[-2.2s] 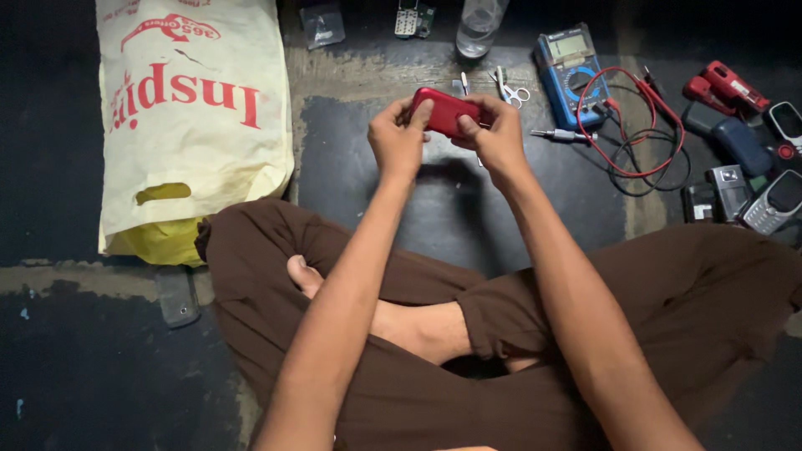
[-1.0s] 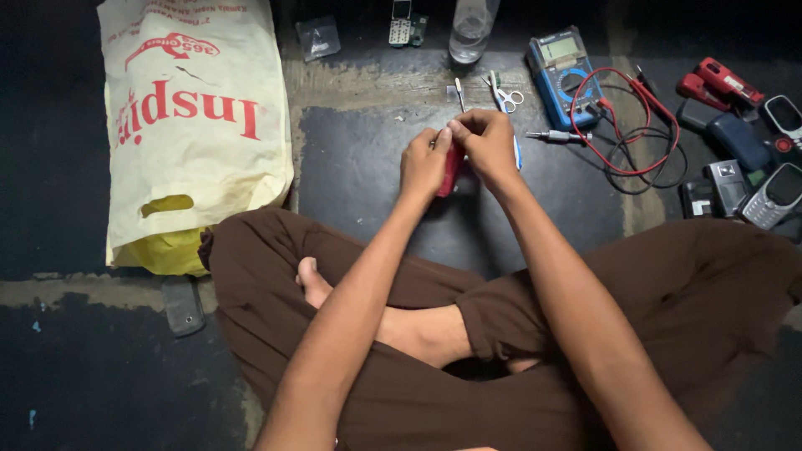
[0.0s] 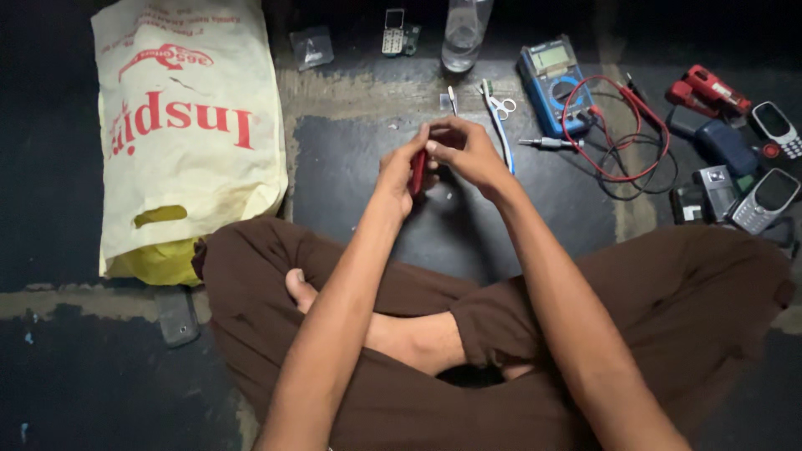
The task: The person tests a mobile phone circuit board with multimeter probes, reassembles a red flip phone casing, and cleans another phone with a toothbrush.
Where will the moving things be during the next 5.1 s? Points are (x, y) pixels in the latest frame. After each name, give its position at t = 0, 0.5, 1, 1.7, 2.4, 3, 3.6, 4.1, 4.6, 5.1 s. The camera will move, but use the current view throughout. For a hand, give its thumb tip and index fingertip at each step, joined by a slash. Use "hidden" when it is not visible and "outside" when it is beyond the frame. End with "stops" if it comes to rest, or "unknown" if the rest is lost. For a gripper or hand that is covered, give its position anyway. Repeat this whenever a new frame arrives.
red flip phone: (419, 168) (430, 151) (436, 151) (439, 146) (412, 112) (412, 116) (398, 120) (397, 124) (402, 128) (411, 103)
left hand: (424, 131)/(431, 149) (449, 152)/(439, 130) (455, 160)/(436, 124) (445, 155)/(437, 117) (406, 111)/(398, 100) (411, 116)/(398, 104) (398, 111)/(386, 104) (398, 116)/(384, 96) (401, 117)/(391, 95) (421, 124)/(419, 109)
right hand: (430, 151)/(425, 133) (447, 133)/(438, 122) (451, 130)/(439, 120) (449, 134)/(440, 115) (472, 111)/(473, 76) (462, 118)/(461, 109) (446, 136)/(442, 141) (421, 153)/(424, 167) (417, 157)/(419, 168) (425, 150)/(417, 143)

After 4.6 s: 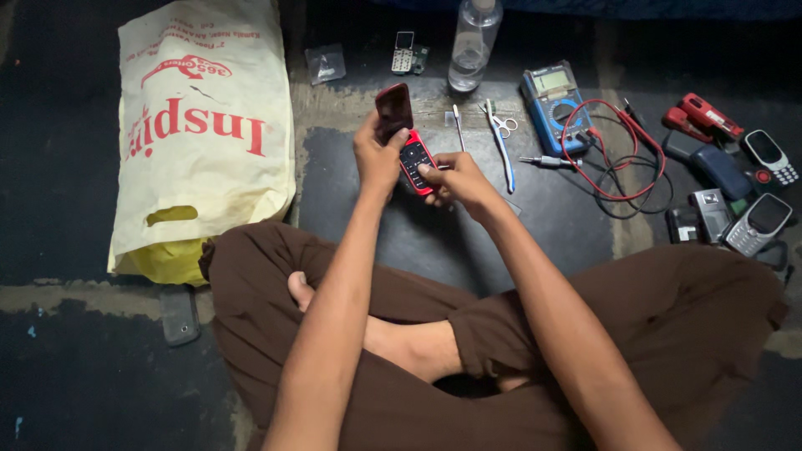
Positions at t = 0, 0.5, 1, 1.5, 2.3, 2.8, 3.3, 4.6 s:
red flip phone: (407, 140) (416, 118) (401, 104) (446, 115) (484, 134) (470, 137) (472, 129) (474, 127)
left hand: (406, 130)/(398, 110) (425, 137)/(423, 124) (420, 138)/(409, 120) (448, 158)/(445, 129) (480, 191)/(474, 161) (457, 155)/(465, 161) (468, 189)/(468, 152) (449, 160)/(458, 141)
right hand: (421, 169)/(422, 179) (428, 162)/(421, 156) (453, 146)/(447, 142) (460, 131)/(456, 127) (508, 96)/(489, 113) (470, 126)/(470, 121) (472, 119)/(468, 115) (494, 104)/(502, 86)

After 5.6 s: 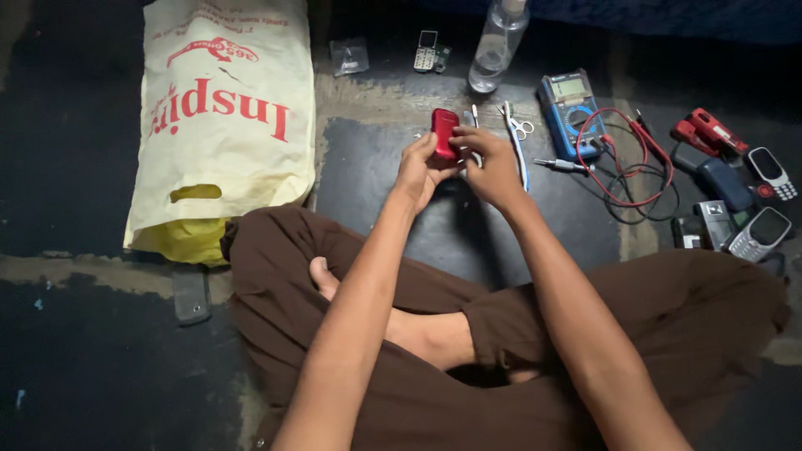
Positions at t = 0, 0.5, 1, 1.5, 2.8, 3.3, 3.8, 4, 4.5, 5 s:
red flip phone: (445, 135) (477, 136) (479, 133) (475, 132) (747, 180) (741, 187) (733, 194) stops
black touchscreen phone: (190, 294) (190, 294) (190, 294) (190, 294) hidden hidden (115, 310) (172, 210) (427, 155) (420, 153)
left hand: (432, 134)/(448, 129) (480, 170)/(471, 125) (478, 171)/(470, 128) (467, 162)/(462, 119) (251, 103)/(240, 78) (213, 276)/(161, 263) (81, 284)/(93, 274) (116, 183)/(150, 162) (399, 120)/(447, 131) (405, 126)/(428, 132)
right hand: (466, 156)/(454, 141) (486, 129)/(481, 115) (486, 131)/(480, 115) (478, 143)/(480, 119) (713, 175)/(736, 164) (651, 183)/(677, 174) (644, 169)/(670, 150) (556, 168)/(571, 156) (482, 159)/(488, 145) (478, 143)/(480, 146)

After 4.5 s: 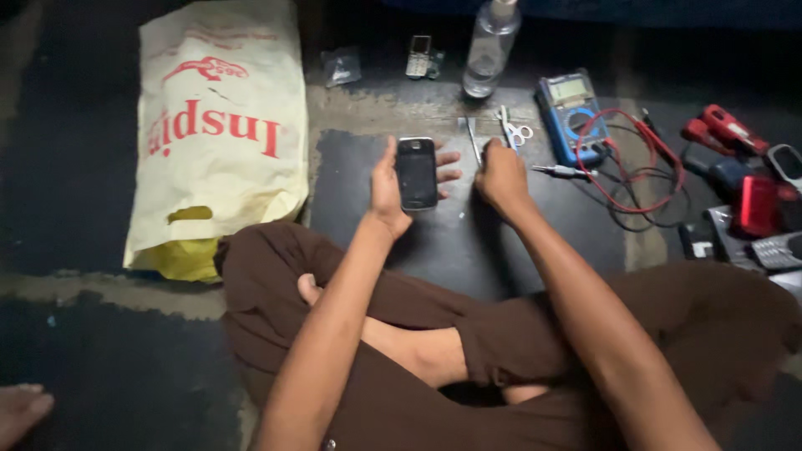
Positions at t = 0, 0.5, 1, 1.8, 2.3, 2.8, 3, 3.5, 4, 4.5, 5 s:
thin metal pry tool: (479, 155) (488, 147) (520, 116) (518, 116) (507, 125) (511, 133) (515, 126) (504, 134) (499, 127) (487, 129) (489, 138)
left hand: (387, 138)/(439, 145) (394, 143)/(420, 145) (429, 164)/(424, 143) (428, 164)/(426, 140) (427, 164)/(421, 139) (432, 169)/(423, 137) (432, 170)/(423, 138) (457, 193)/(429, 144) (443, 172)/(432, 136) (404, 145)/(447, 143) (385, 141)/(418, 143)
right hand: (484, 166)/(489, 152) (479, 150)/(481, 153) (482, 121)/(491, 118) (471, 123)/(477, 122) (467, 126)/(475, 125) (470, 136)/(476, 136) (472, 132)/(479, 133) (472, 138)/(472, 144) (476, 120)/(474, 128) (456, 128)/(465, 132) (479, 138)/(480, 130)

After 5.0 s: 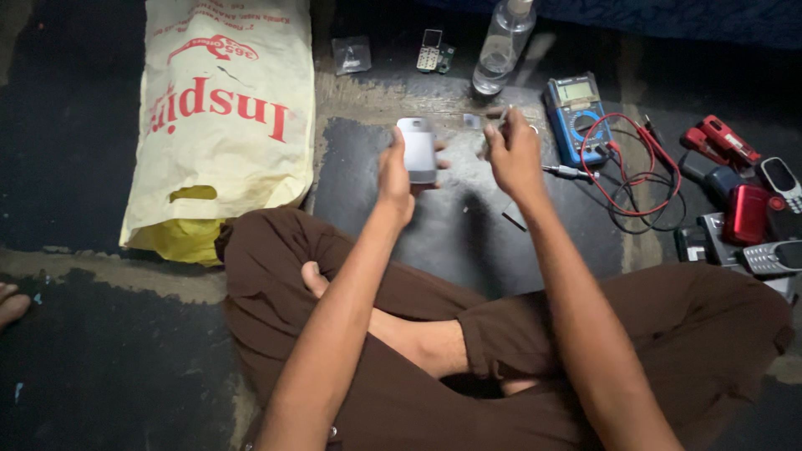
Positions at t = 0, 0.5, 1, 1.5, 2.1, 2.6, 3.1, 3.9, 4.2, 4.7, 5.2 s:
black touchscreen phone: (417, 152) (429, 151) (413, 142) (403, 156) (406, 159) (413, 162) (399, 154) (369, 146) (369, 145) (361, 146) (361, 149)
blue and white toothbrush: hidden (514, 141) (489, 107) (419, 160) (425, 164) (425, 158) (417, 167) (420, 188) stops
left hand: (395, 128)/(426, 133) (437, 160)/(425, 150) (404, 135)/(419, 138) (359, 130)/(404, 137) (372, 126)/(406, 140) (378, 132)/(417, 140) (357, 129)/(404, 133) (324, 132)/(367, 119) (324, 132)/(367, 119) (320, 137)/(361, 122) (315, 141)/(358, 125)
right hand: (487, 132)/(488, 124) (515, 157)/(531, 152) (492, 148)/(491, 137) (435, 178)/(434, 166) (437, 178)/(437, 167) (440, 173)/(440, 162) (439, 181)/(438, 171) (439, 204)/(438, 194) stops

